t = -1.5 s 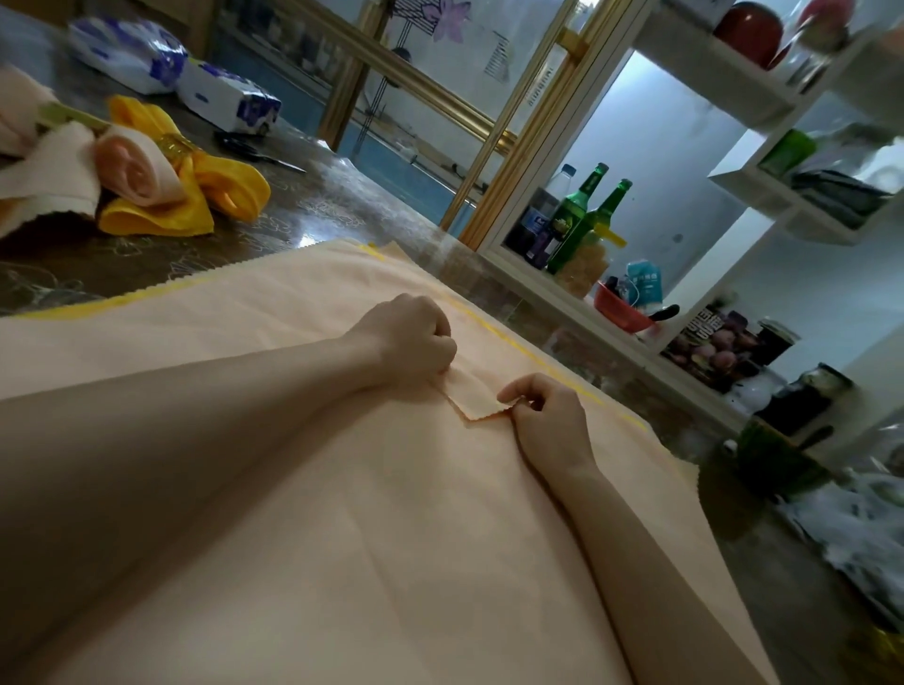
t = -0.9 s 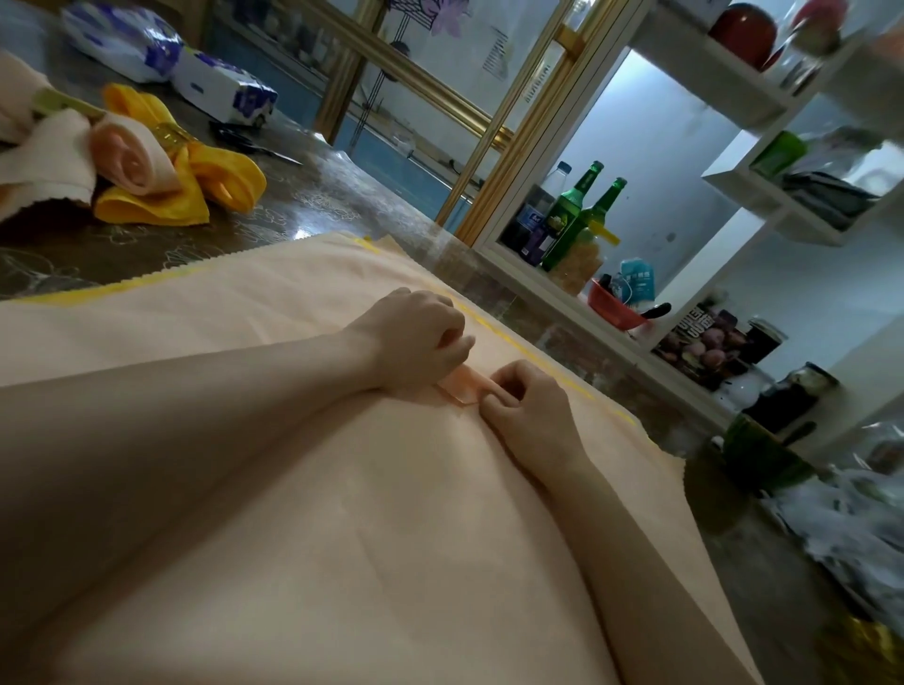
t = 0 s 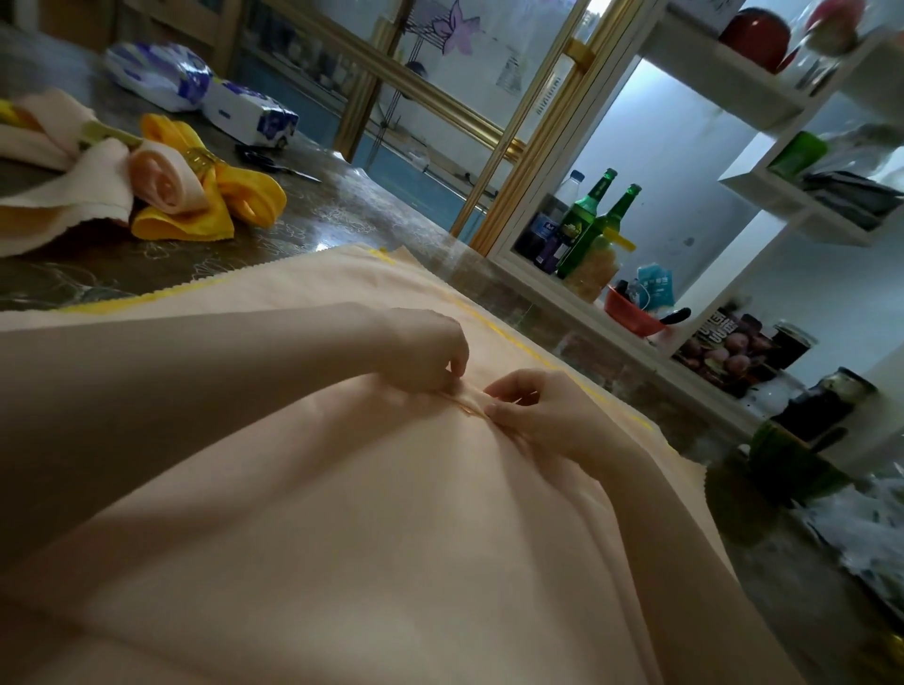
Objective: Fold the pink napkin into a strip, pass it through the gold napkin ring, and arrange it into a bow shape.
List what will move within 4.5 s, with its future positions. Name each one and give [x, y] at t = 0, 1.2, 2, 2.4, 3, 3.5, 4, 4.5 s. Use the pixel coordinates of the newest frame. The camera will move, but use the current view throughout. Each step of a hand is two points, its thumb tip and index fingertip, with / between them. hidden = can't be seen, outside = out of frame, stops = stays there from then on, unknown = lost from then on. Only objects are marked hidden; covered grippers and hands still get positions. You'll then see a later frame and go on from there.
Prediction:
pink cloth napkin: [410, 516] [385, 530] [407, 546] [406, 539] [420, 549] [411, 562] [413, 542] [419, 563]
left hand: [464, 376]/[465, 367] [459, 377]/[459, 371] [465, 396]/[458, 404] [460, 390]/[460, 394] [469, 402]/[485, 396] [467, 430]/[474, 434] [477, 435]/[480, 429] [498, 444]/[507, 423]
right hand: [480, 403]/[472, 395] [460, 391]/[468, 370] [490, 437]/[485, 425] [451, 420]/[460, 413] [493, 449]/[487, 429] [474, 457]/[472, 447] [474, 453]/[476, 450] [485, 453]/[489, 448]

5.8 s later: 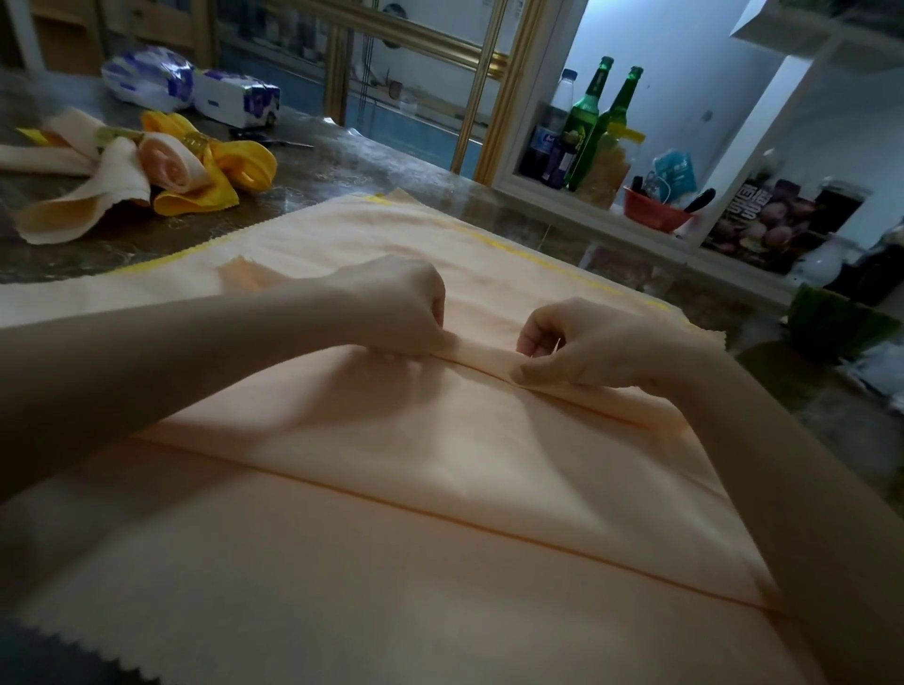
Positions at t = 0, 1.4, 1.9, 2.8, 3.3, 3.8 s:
right hand: [506, 371]/[509, 361] [497, 388]/[496, 382] [504, 397]/[502, 387] [510, 416]/[506, 404] [502, 402]/[527, 392] [545, 425]/[545, 418]

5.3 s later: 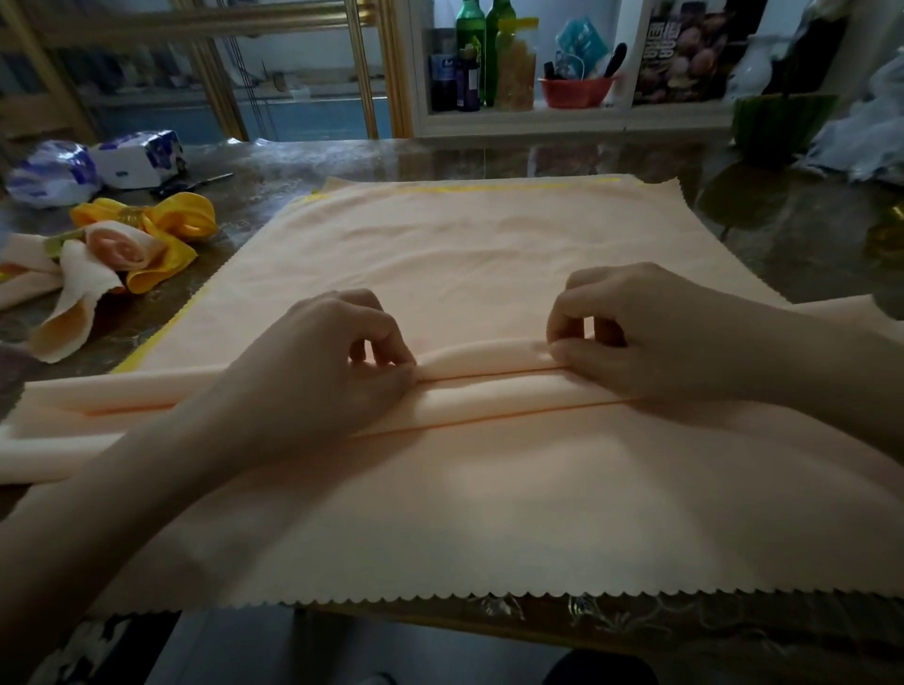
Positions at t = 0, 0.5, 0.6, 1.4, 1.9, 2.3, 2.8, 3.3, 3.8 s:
pink cloth napkin: [483, 376] [476, 384] [484, 386] [466, 397] [445, 403] [451, 411] [494, 402] [563, 387] [596, 400]
left hand: [428, 365]/[418, 373] [423, 374]/[426, 366] [425, 380]/[419, 380] [417, 399]/[447, 384] [410, 416]/[437, 390] [396, 438]/[403, 431] [496, 388]/[464, 326] [498, 370]/[519, 345] [554, 334]/[525, 431]
right hand: [543, 353]/[543, 355] [533, 356]/[520, 346] [542, 366]/[534, 366] [500, 424]/[440, 337] [483, 402]/[436, 358] [484, 436]/[427, 355] [471, 461]/[447, 332] [650, 359]/[631, 323] [688, 426]/[723, 453]

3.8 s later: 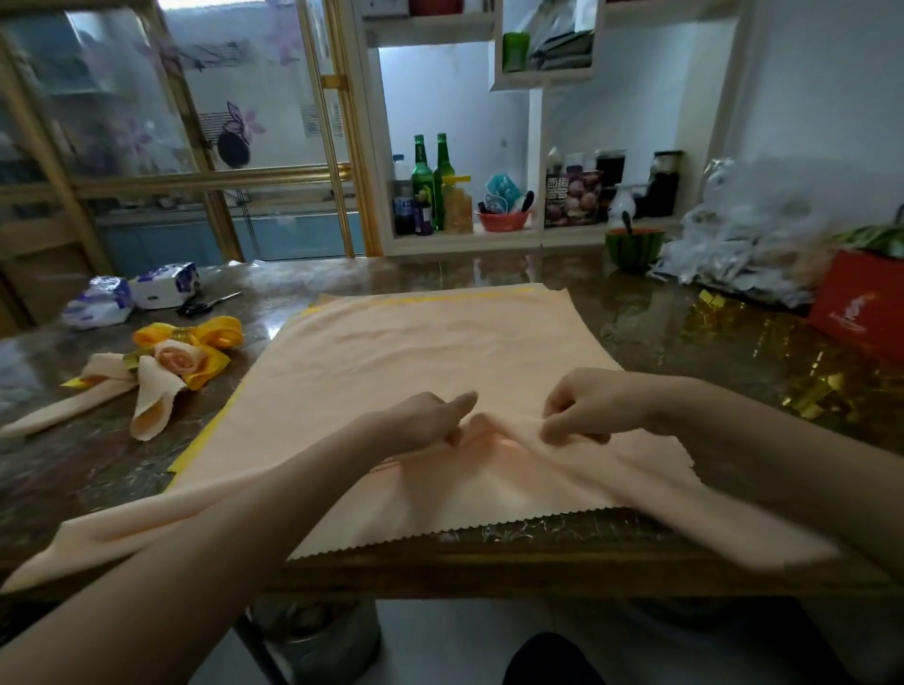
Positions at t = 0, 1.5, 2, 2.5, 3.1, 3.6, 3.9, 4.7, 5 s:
pink cloth napkin: [494, 427] [411, 431] [418, 382] [443, 404] [435, 397] [448, 405] [456, 408] [534, 389] [558, 406]
left hand: [473, 394]/[461, 449] [340, 456]/[316, 458] [388, 353]/[383, 357] [397, 355]/[395, 349] [405, 367]/[407, 358] [426, 374]/[432, 366] [460, 392]/[433, 364] [550, 367]/[526, 350] [568, 372]/[572, 348]
right hand: [537, 434]/[552, 445] [435, 428]/[423, 417] [438, 372]/[443, 369] [436, 369]/[423, 378] [431, 413]/[443, 401] [453, 406]/[453, 386] [540, 391]/[543, 377] [740, 354]/[745, 356] [762, 404]/[800, 396]

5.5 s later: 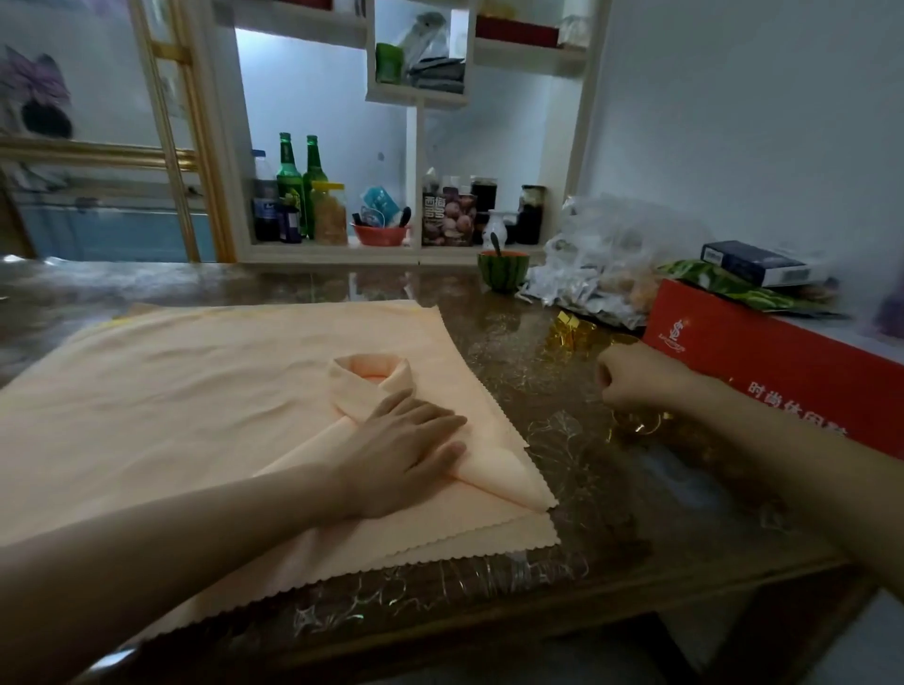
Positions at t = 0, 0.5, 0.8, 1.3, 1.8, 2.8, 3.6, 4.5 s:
pink cloth napkin: [364, 410] [368, 411] [368, 412] [360, 412] [354, 411] [414, 435] [368, 420] [407, 430]
gold napkin ring: [629, 421] [620, 436] [574, 437] [471, 438] [462, 444] [434, 406] [401, 417] [444, 402]
left hand: [464, 438]/[477, 412] [467, 452]/[479, 421] [472, 467]/[475, 420] [446, 438]/[438, 450] [431, 435]/[445, 414] [425, 411]/[428, 364] [414, 347]/[388, 326] [412, 405]/[413, 394]
right hand: [608, 393]/[607, 399] [585, 421]/[603, 416] [584, 412]/[569, 406] [454, 405]/[442, 392] [437, 424]/[426, 390] [476, 431]/[466, 425] [391, 408]/[386, 413] [415, 402]/[432, 429]

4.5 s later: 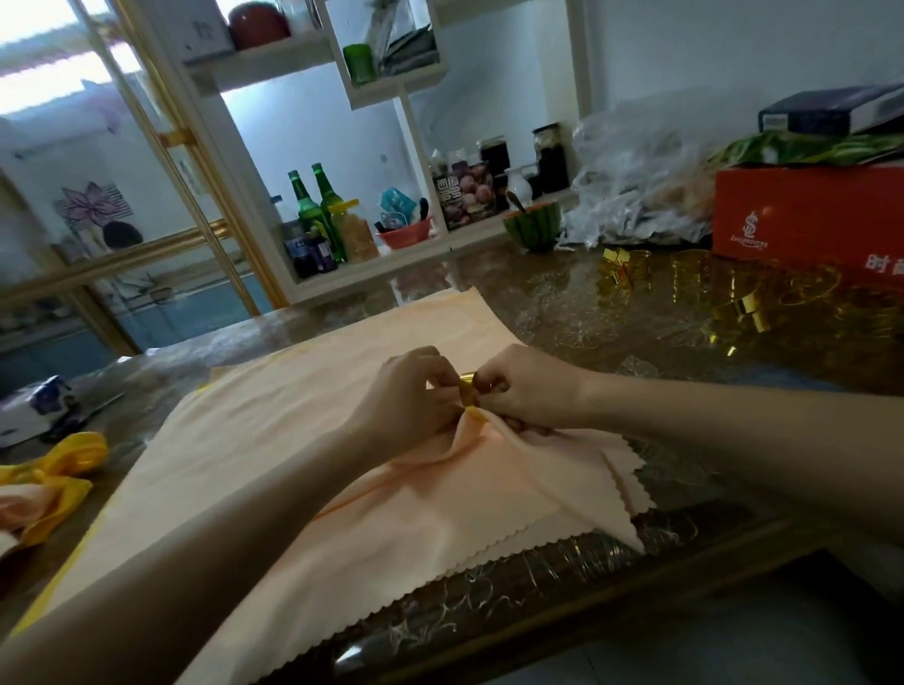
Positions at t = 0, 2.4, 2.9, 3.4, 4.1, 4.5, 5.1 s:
pink cloth napkin: [463, 421] hidden [433, 340] [428, 344] [442, 338] [445, 347] [447, 352]
gold napkin ring: [468, 388] hidden [448, 328] [438, 328] [451, 314] [456, 326] [454, 338]

